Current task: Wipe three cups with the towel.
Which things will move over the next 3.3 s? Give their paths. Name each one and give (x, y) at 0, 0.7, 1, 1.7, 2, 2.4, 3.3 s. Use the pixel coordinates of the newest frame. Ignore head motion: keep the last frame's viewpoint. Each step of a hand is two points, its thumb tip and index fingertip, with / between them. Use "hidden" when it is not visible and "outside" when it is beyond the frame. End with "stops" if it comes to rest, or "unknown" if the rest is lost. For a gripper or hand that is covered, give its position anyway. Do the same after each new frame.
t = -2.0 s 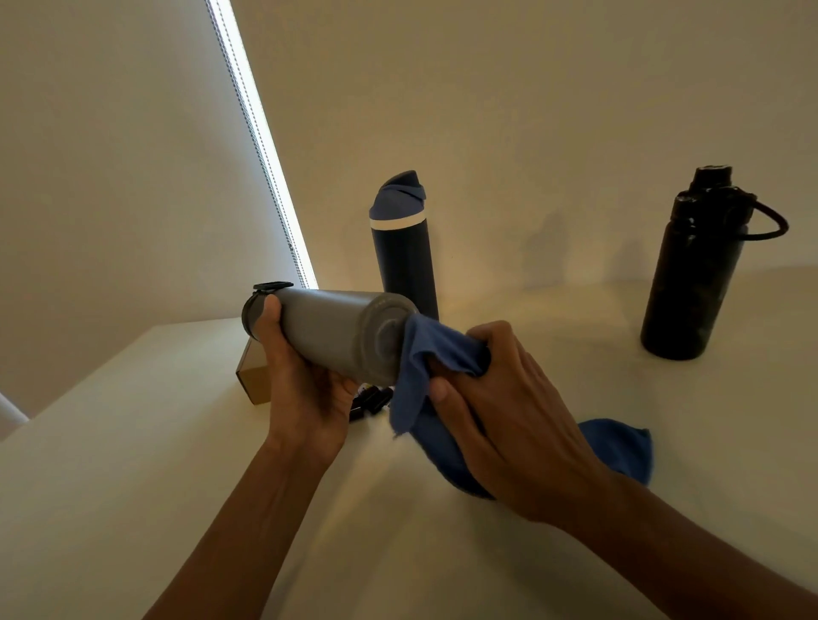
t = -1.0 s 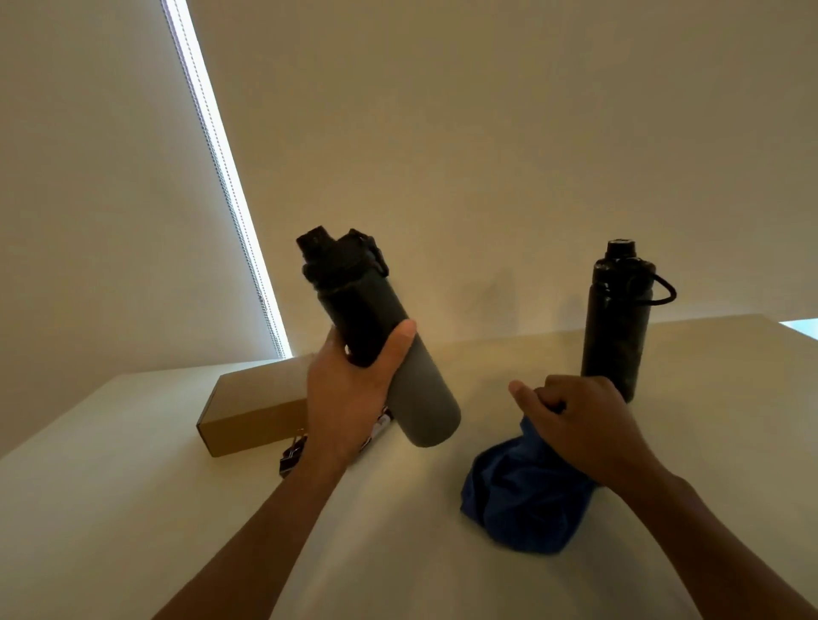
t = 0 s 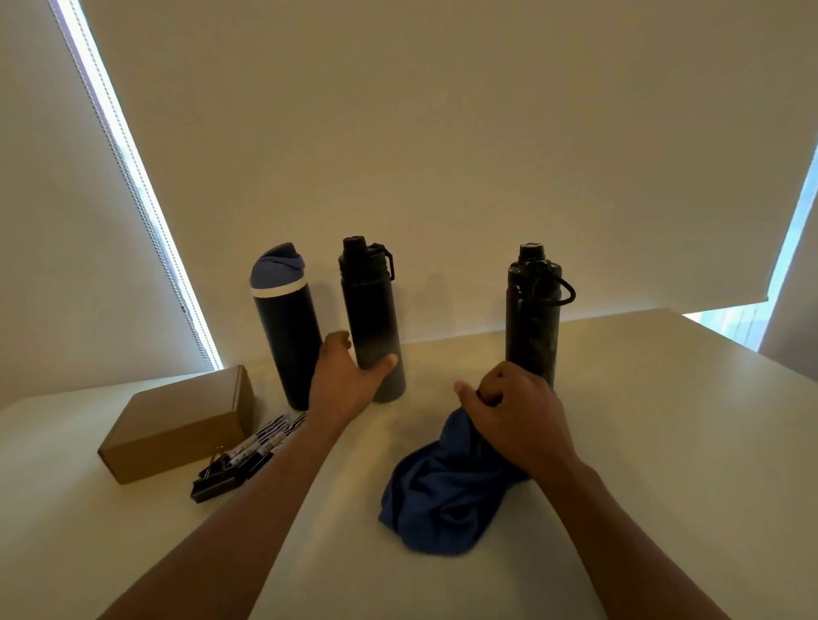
black AquaFlask bottle with colorful letters: (533, 326) (529, 322) (487, 313) (316, 402) (290, 396) (280, 395) (273, 392)
blue towel: (447, 486) (420, 484) (420, 484) (420, 484) (420, 484) (432, 496) (412, 476)
left hand: (393, 357)/(351, 335) (344, 426)/(338, 410) (338, 426)/(333, 408) (317, 418)/(320, 407) (273, 405)/(300, 404) (268, 398)/(290, 396) (256, 395)/(279, 386)
right hand: (460, 383)/(486, 414) (498, 375)/(544, 352) (460, 371)/(497, 345) (308, 469)/(351, 426) (360, 415)/(369, 406) (430, 425)/(476, 441) (450, 360)/(453, 382)

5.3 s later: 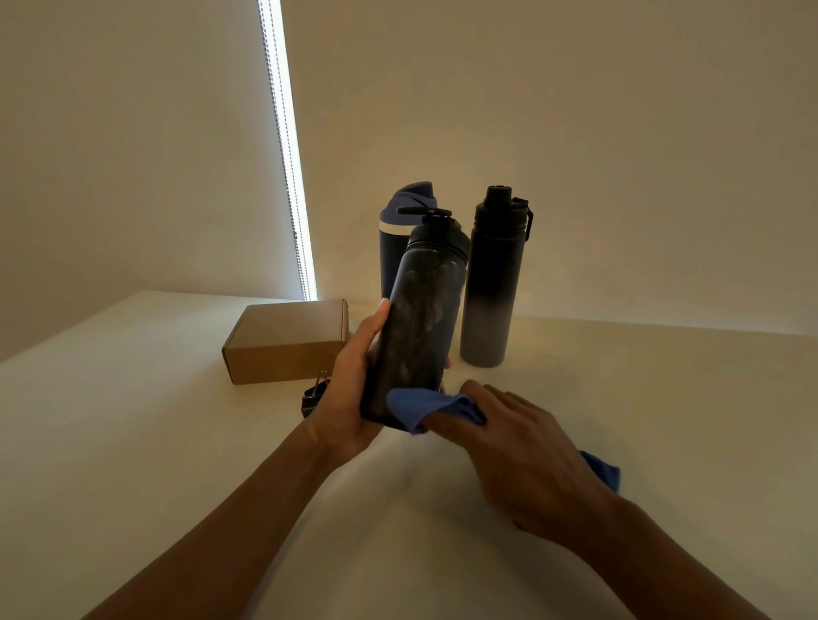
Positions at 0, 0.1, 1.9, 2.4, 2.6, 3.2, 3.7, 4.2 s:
black AquaFlask bottle with colorful letters: (417, 322) (427, 333) (438, 350) (422, 333) (412, 326) (435, 352) (446, 354) (442, 355)
blue towel: (441, 409) (491, 448) (520, 466) (455, 432) (433, 421) (500, 473) (513, 465) (512, 471)
left hand: (381, 316)/(414, 336) (392, 312)/(424, 334) (416, 330)/(431, 349) (390, 318)/(410, 340) (368, 327)/(395, 339) (398, 332)/(425, 352) (417, 336)/(426, 358) (410, 336)/(424, 353)
right hand: (449, 481)/(424, 413) (471, 440)/(443, 405) (509, 393)/(495, 355) unknown

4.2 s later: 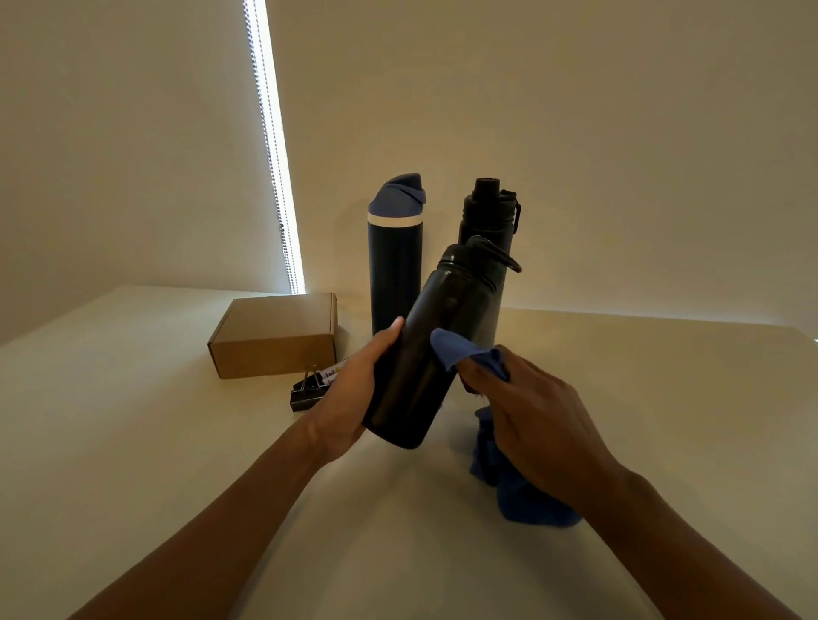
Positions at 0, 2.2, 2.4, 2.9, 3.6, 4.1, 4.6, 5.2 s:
black AquaFlask bottle with colorful letters: (432, 348) (412, 330) (417, 335) (448, 362) (430, 344) (409, 332) (428, 345) (441, 371)
blue towel: (501, 460) (428, 421) (435, 414) (520, 451) (494, 464) (431, 436) (497, 474) (510, 454)
left hand: (399, 328)/(414, 346) (380, 311)/(404, 322) (382, 321)/(405, 329) (416, 334)/(429, 349) (406, 318)/(426, 336) (385, 303)/(407, 331) (402, 313)/(412, 376) (406, 333)/(429, 349)
right hand: (492, 399)/(474, 365) (452, 441)/(417, 411) (453, 435)/(420, 401) (532, 356)/(513, 323) (471, 413)/(450, 400) (452, 451)/(411, 433) (479, 417)/(435, 392) (502, 382)/(480, 367)

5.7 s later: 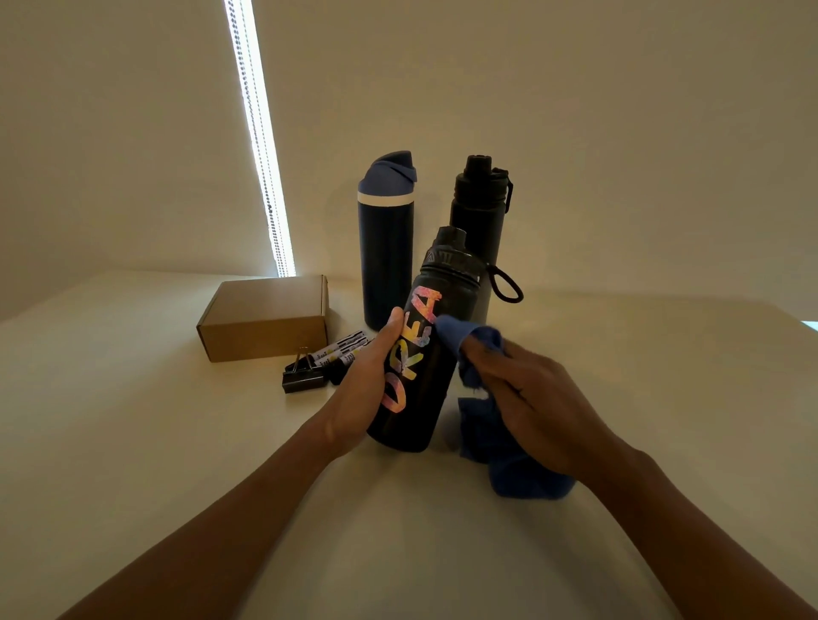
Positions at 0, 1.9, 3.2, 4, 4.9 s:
black AquaFlask bottle with colorful letters: (427, 344) (421, 343) (426, 355) (408, 340) (411, 338)
blue towel: (496, 437) (499, 442) (505, 437) (458, 442) (475, 442)
left hand: (395, 317)/(414, 339) (389, 321)/(422, 331) (395, 322)/(430, 345) (381, 316)/(415, 328) (376, 319)/(411, 326)
right hand: (489, 368)/(456, 350) (472, 371)/(446, 378) (485, 358)/(457, 349) (447, 423)/(421, 424) (457, 379)/(418, 356)

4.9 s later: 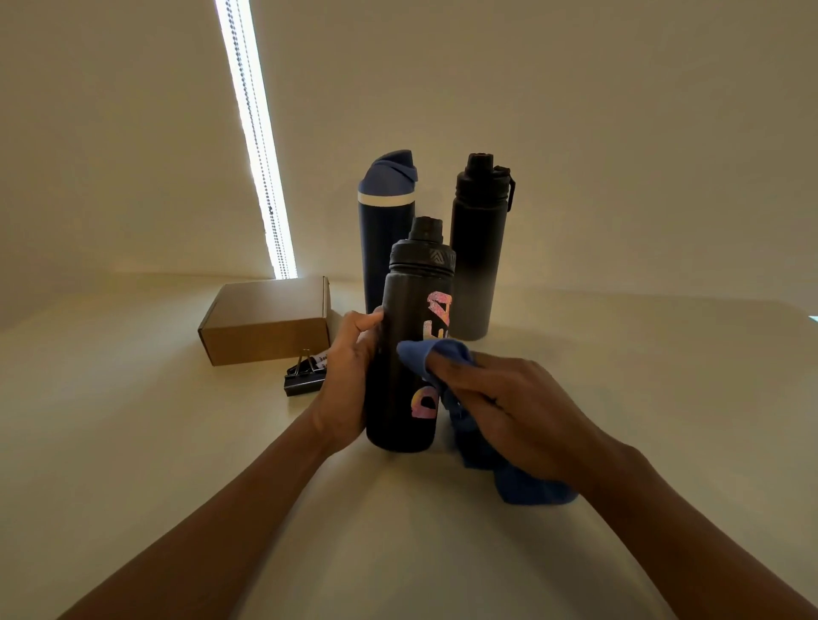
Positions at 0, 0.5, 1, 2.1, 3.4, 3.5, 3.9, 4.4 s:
blue towel: (479, 445) (474, 445) (493, 438) (446, 433) (494, 446) (500, 432) (500, 448) (481, 451)
left hand: (377, 321)/(412, 326) (381, 317)/(405, 318) (381, 318)/(416, 322) (365, 307)/(416, 315) (377, 312)/(415, 318) stops
right hand: (460, 381)/(420, 358) (455, 396)/(421, 375) (483, 350)/(439, 320) (442, 423)/(397, 410) (458, 367)/(424, 366) (474, 329)/(445, 317) (460, 359)/(429, 356) (455, 398)/(421, 388)

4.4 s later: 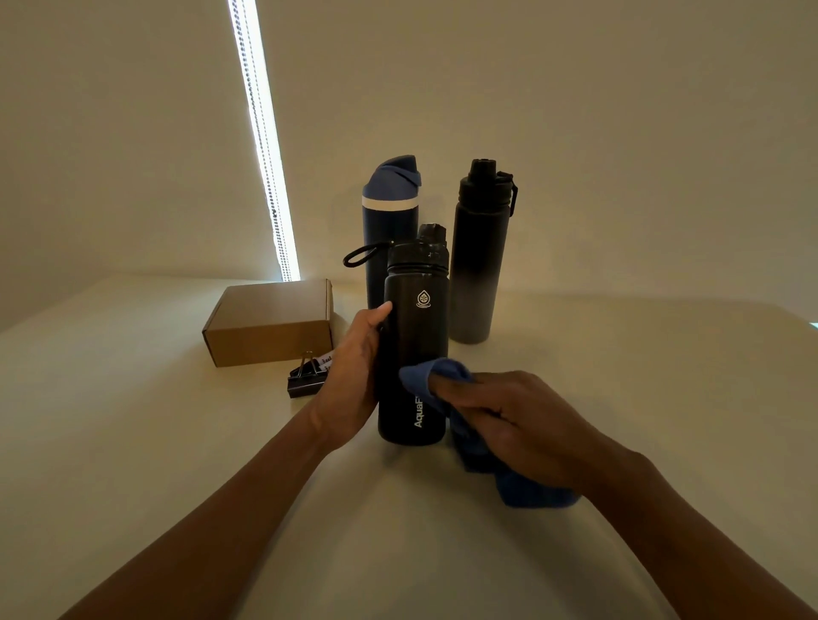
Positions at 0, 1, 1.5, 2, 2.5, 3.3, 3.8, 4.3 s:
black AquaFlask bottle with colorful letters: (414, 339) (422, 346) (423, 349) (416, 354) stops
blue towel: (483, 454) (504, 428) (510, 422) (510, 430) (515, 433) (509, 439) stops
left hand: (386, 316)/(407, 320) (393, 321)/(415, 311) (414, 331)/(416, 309) (418, 338)/(422, 300) (433, 333)/(426, 296) (416, 334)/(418, 303) (436, 344)/(416, 307) (431, 351)/(419, 310)
right hand: (457, 402)/(424, 391) (482, 318)/(449, 290) (487, 311)/(455, 287) (495, 328)/(462, 333) (485, 333)/(478, 310) (487, 343)/(449, 318) (480, 339)/(462, 331) (502, 326)/(484, 318)

